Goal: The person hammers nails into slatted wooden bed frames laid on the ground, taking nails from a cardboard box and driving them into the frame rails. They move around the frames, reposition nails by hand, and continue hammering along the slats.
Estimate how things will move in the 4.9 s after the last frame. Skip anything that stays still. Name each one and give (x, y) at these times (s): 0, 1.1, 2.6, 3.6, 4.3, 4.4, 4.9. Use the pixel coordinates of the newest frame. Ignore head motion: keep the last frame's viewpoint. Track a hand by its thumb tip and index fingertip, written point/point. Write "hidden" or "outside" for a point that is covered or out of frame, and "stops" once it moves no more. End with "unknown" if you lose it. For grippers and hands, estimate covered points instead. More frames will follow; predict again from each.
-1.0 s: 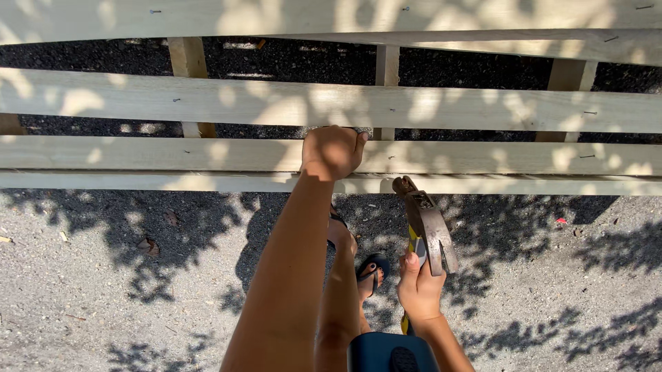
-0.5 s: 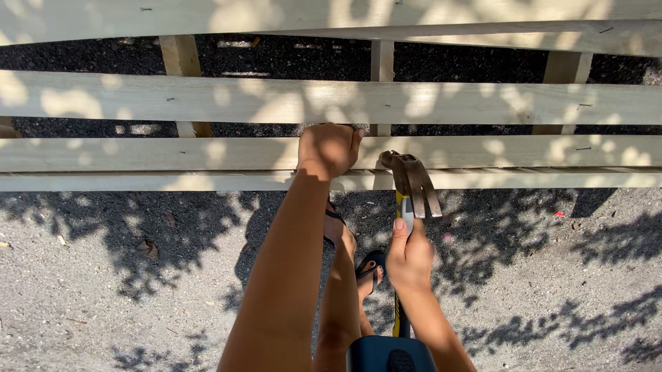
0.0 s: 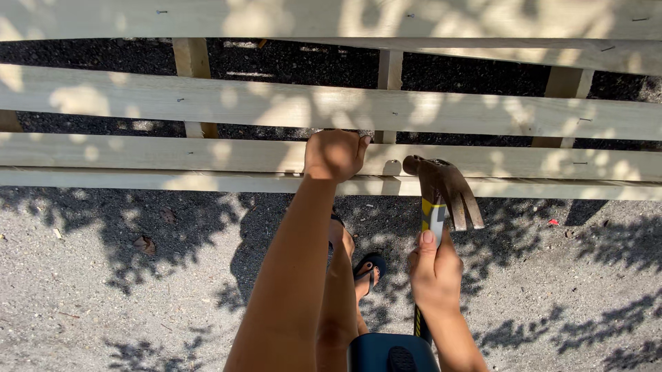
claw hammer with yellow and grey handle: (432, 220) (454, 237) (415, 263) (401, 203) (407, 210) (410, 199) (400, 212)
left hand: (368, 137)/(349, 161) (366, 141)/(351, 159) (361, 146)/(350, 151) (361, 144)/(351, 152) (362, 141)/(352, 152) (363, 140)/(353, 151) (358, 154)/(352, 145)
right hand: (425, 229)/(416, 238) (452, 248)/(433, 259) (399, 259)/(394, 251) (400, 216)/(395, 225) (411, 214)/(403, 225) (409, 209)/(403, 223) (396, 218)/(393, 232)

